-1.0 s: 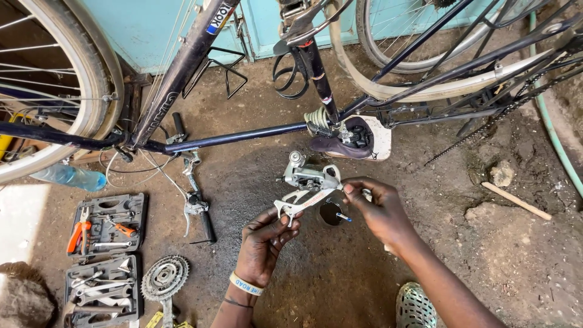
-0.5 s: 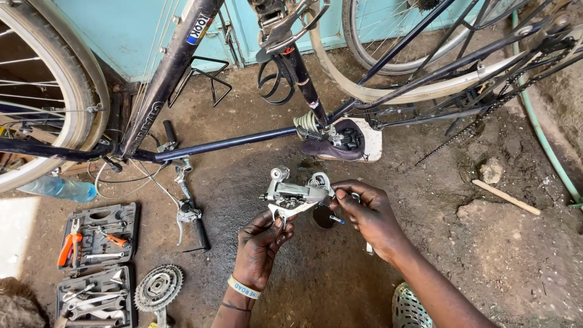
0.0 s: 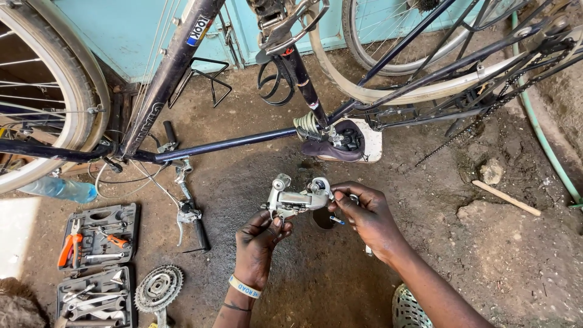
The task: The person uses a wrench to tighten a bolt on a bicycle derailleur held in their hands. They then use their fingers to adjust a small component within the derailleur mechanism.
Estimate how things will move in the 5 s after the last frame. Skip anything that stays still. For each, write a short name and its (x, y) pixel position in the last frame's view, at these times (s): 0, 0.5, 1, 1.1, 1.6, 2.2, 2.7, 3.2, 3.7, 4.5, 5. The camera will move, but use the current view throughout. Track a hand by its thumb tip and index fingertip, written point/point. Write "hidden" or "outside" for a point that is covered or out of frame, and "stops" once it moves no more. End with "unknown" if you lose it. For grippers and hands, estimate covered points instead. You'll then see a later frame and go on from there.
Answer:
silver bicycle derailleur: (298, 198) (304, 208) (305, 204) (303, 202) (296, 197) (300, 192) (302, 191) (303, 191) (307, 192) (317, 190) (300, 197)
silver wrench: (362, 224) (360, 228) (360, 230) (359, 230) (353, 234) (353, 234) (354, 234) (354, 234) (356, 230) hidden hidden
left hand: (280, 222)/(279, 213) (279, 222)/(278, 206) (280, 222)/(279, 210) (280, 222)/(279, 210) (278, 221)/(280, 210) (279, 221)/(280, 208) (280, 220)/(282, 209) (281, 221)/(283, 208) (295, 228)/(293, 218) (295, 220)/(292, 209) (297, 229)/(288, 205)
right hand: (337, 198)/(330, 191) (334, 197)/(329, 199) (334, 198)/(330, 200) (334, 199)/(329, 197) (334, 202)/(328, 186) (341, 197)/(331, 187) (340, 198)/(332, 190) (340, 200)/(334, 191) (338, 189)/(332, 186) (321, 204)/(345, 165) (301, 214)/(309, 182)

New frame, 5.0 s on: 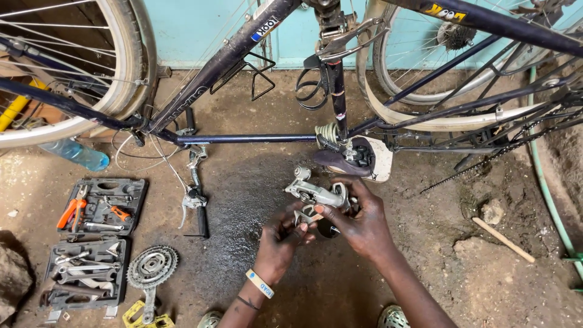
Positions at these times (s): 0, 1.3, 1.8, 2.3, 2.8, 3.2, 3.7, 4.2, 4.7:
silver bicycle derailleur: (318, 196) (316, 253) (331, 247) (334, 264) (341, 265) (335, 252) (334, 251) (345, 262) (345, 257)
silver wrench: hidden hidden hidden hidden hidden hidden (394, 248) (389, 226) (372, 223)
left hand: (308, 226)/(302, 203) (318, 241)/(327, 255) (328, 235)/(328, 238) (331, 250)/(324, 255) (338, 250)/(340, 263) (328, 244)/(324, 250) (315, 237)/(322, 241) (327, 244)/(340, 256) (327, 243)/(331, 248)
right hand: (319, 211)/(331, 183) (339, 243)/(336, 233) (344, 244)/(345, 237) (337, 262)/(341, 249) (346, 261)/(350, 254) (340, 251)/(342, 250) (422, 206)/(414, 199) (411, 199)/(385, 215) (372, 213)/(360, 226)

